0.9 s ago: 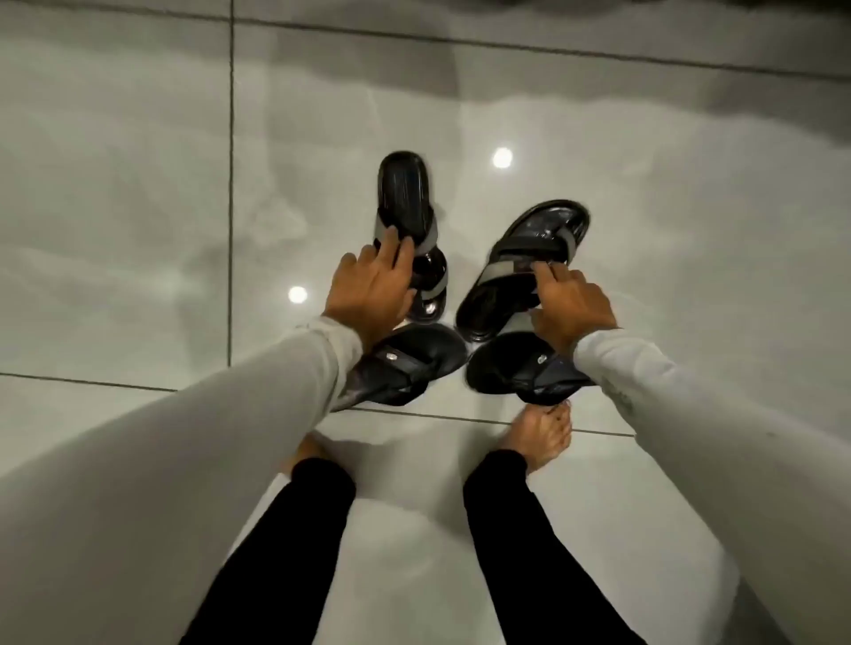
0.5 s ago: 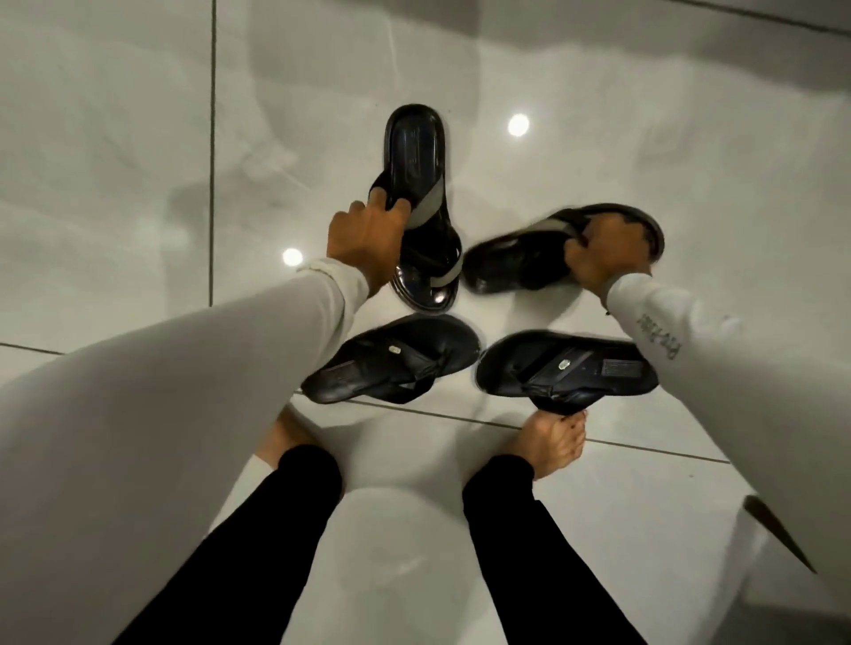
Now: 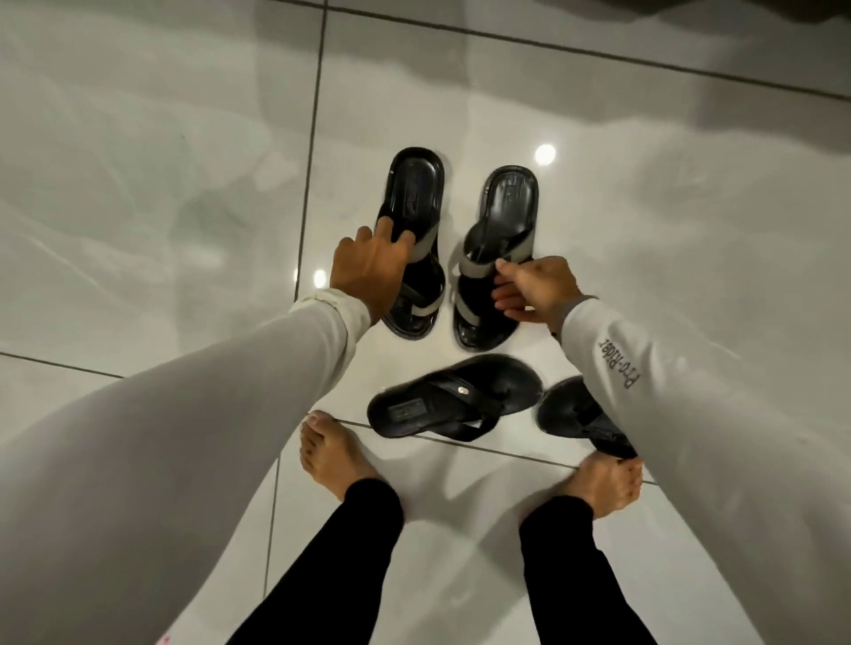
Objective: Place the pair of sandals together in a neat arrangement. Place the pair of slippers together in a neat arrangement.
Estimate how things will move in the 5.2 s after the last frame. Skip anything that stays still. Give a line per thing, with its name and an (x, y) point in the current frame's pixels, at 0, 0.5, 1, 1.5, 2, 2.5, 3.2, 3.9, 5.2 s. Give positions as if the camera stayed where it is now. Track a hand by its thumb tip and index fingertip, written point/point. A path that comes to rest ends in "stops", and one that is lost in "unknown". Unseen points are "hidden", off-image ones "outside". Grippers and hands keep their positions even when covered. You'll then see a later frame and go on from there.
black sandal with grey straps: (412, 243) (371, 242) (373, 221) (343, 151) (334, 146) stops
black sandal with grey straps: (496, 257) (437, 244) (433, 224) (409, 153) stops
black flip-flop slipper: (455, 398) (455, 398) (455, 398) (455, 398) (455, 396) (513, 353) (697, 252) (590, 244) (795, 187)
black flip-flop slipper: (598, 416) (598, 416) (598, 416) (598, 416) (639, 422) (716, 417) (783, 277) (675, 268) outside
left hand: (390, 263)/(394, 238) (352, 272)/(328, 202) (348, 274)/(334, 213) (327, 256)/(327, 226) (496, 413)/(478, 414) (529, 371)/(511, 366) (563, 343)/(563, 301) (588, 294)/(566, 254) (773, 206)/(753, 145)
right hand: (496, 264)/(498, 286) (436, 275)/(464, 222) (398, 280)/(410, 241) (433, 269)/(448, 223) (588, 438)/(620, 430) (669, 440)/(705, 404) (758, 348)/(744, 303) (697, 312)/(676, 295) outside/(850, 228)

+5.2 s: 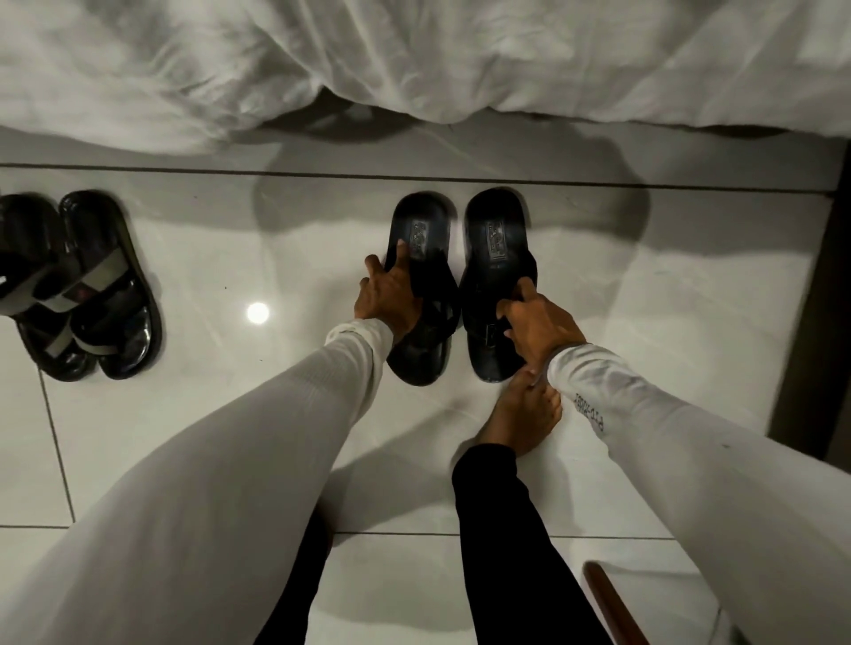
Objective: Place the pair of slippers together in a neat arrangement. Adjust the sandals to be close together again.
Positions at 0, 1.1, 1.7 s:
black sandal with grey straps: (36, 286) (40, 281) (112, 283)
black flip-flop slipper: (422, 287) (390, 285) (390, 285)
black flip-flop slipper: (497, 283) (469, 282) (469, 282)
left hand: (423, 298)/(404, 242) outside (51, 320)/(37, 261)
right hand: (504, 322)/(504, 304) (129, 320)/(132, 249) (107, 312)/(111, 256)

